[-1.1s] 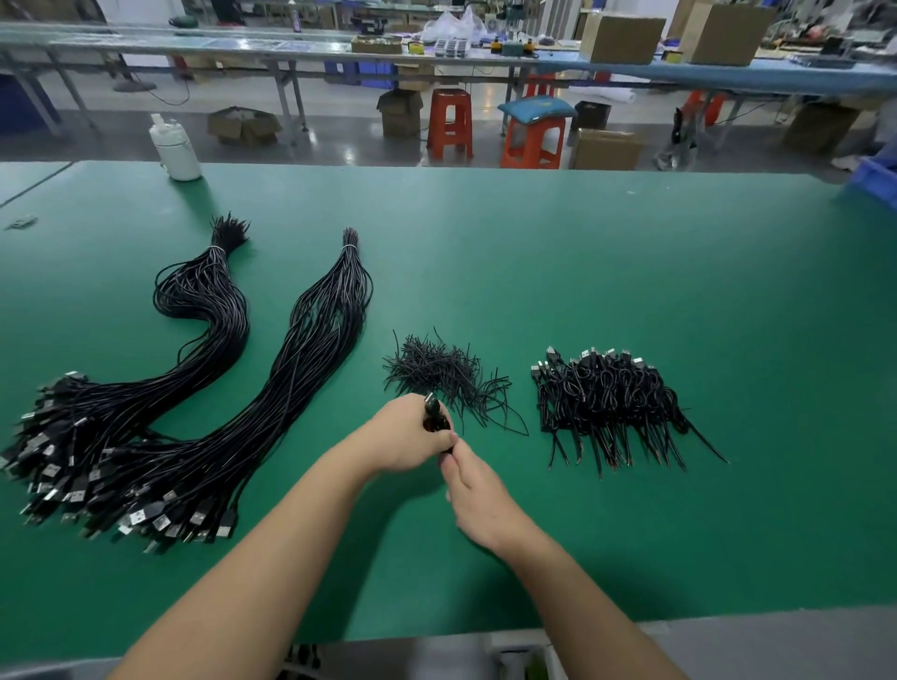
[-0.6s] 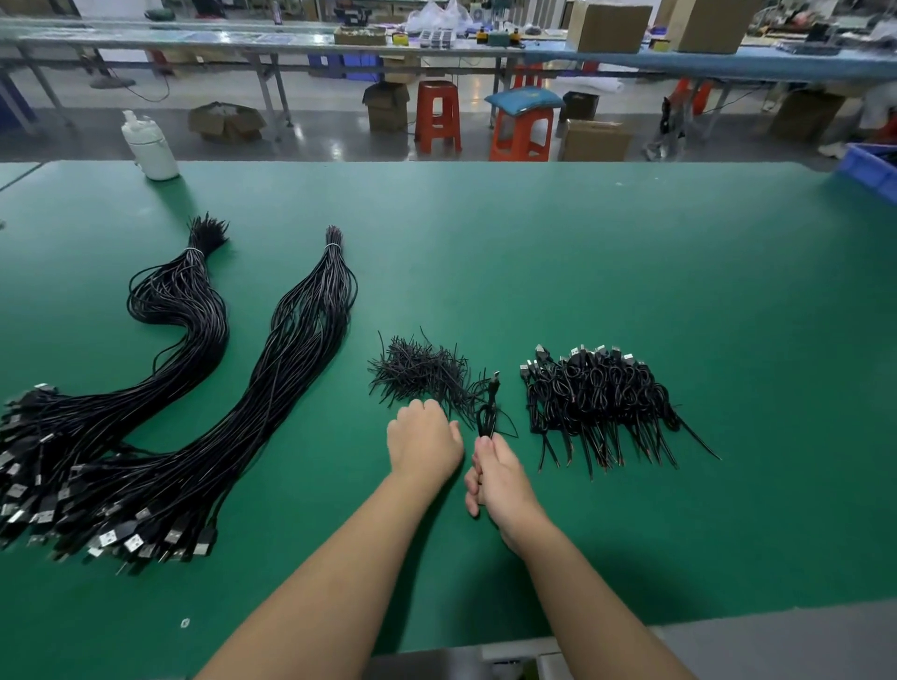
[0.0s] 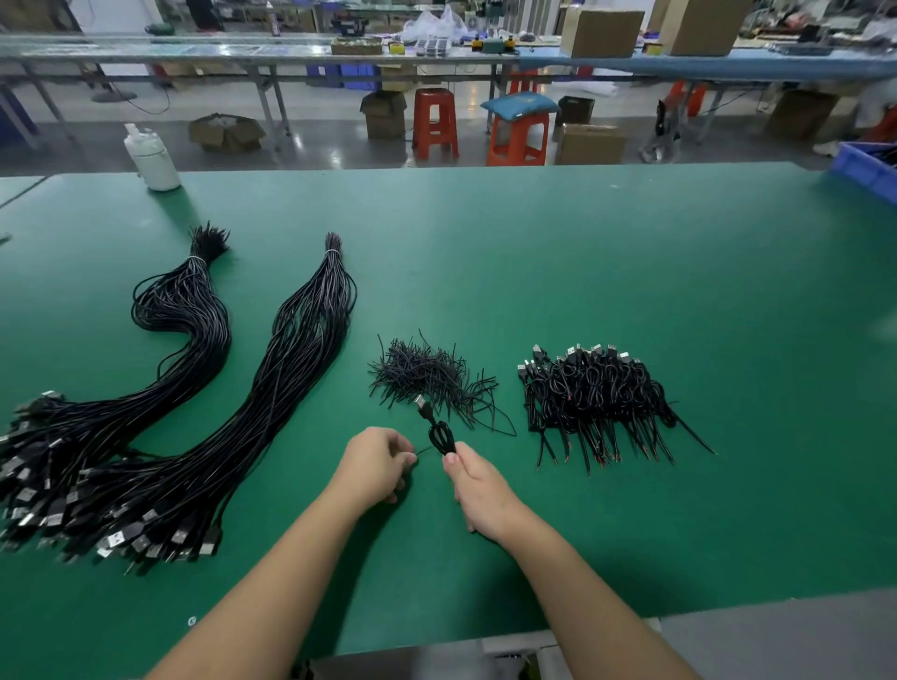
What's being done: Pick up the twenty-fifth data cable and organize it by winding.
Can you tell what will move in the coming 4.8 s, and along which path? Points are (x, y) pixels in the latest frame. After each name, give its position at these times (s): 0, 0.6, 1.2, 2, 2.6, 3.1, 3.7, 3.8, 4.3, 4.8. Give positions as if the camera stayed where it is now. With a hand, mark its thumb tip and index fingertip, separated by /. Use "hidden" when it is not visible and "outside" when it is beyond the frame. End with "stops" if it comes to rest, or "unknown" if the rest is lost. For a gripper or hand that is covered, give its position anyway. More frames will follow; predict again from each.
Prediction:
coiled black USB cable: (442, 437) (442, 438) (439, 460) (414, 452) (406, 465) (411, 431) (441, 417) (443, 415) (431, 423) (451, 433)
black twist tie: (423, 450) (436, 454) hidden hidden hidden (403, 414) (430, 394) (429, 392) (433, 406) (441, 412)
left hand: (408, 452)/(409, 457) (433, 462)/(436, 460) (434, 443)/(438, 454) (424, 421)/(419, 447) (412, 460)/(413, 466) (404, 417)/(404, 417) (423, 395)/(422, 401) (419, 392)/(420, 396) (420, 401)/(424, 406) (435, 417)/(432, 420)
right hand: (445, 451)/(442, 471) (449, 451)/(448, 471) (444, 459)/(435, 480) (426, 456)/(442, 466) (412, 458)/(432, 455) (433, 432)/(412, 399) (434, 388)/(431, 387) (439, 391)/(423, 389) (436, 398)/(431, 424) (443, 396)/(439, 399)

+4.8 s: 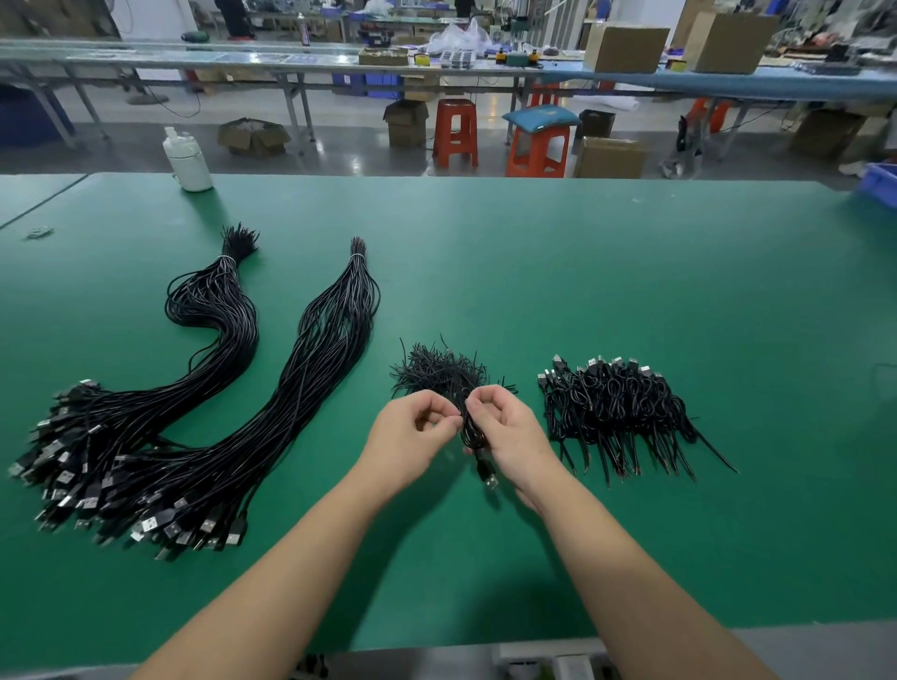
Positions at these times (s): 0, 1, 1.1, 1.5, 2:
coiled black USB cable: (475, 437) (460, 427) (460, 430) (468, 415) (553, 381)
left hand: (459, 421)/(457, 423) (450, 411)/(452, 415) (443, 418)/(449, 419) (460, 408)/(437, 389) (402, 426)/(396, 424)
right hand: (468, 400)/(464, 403) (464, 418)/(449, 434) (468, 406)/(448, 432) (466, 413)/(452, 429) (540, 382)/(542, 383)

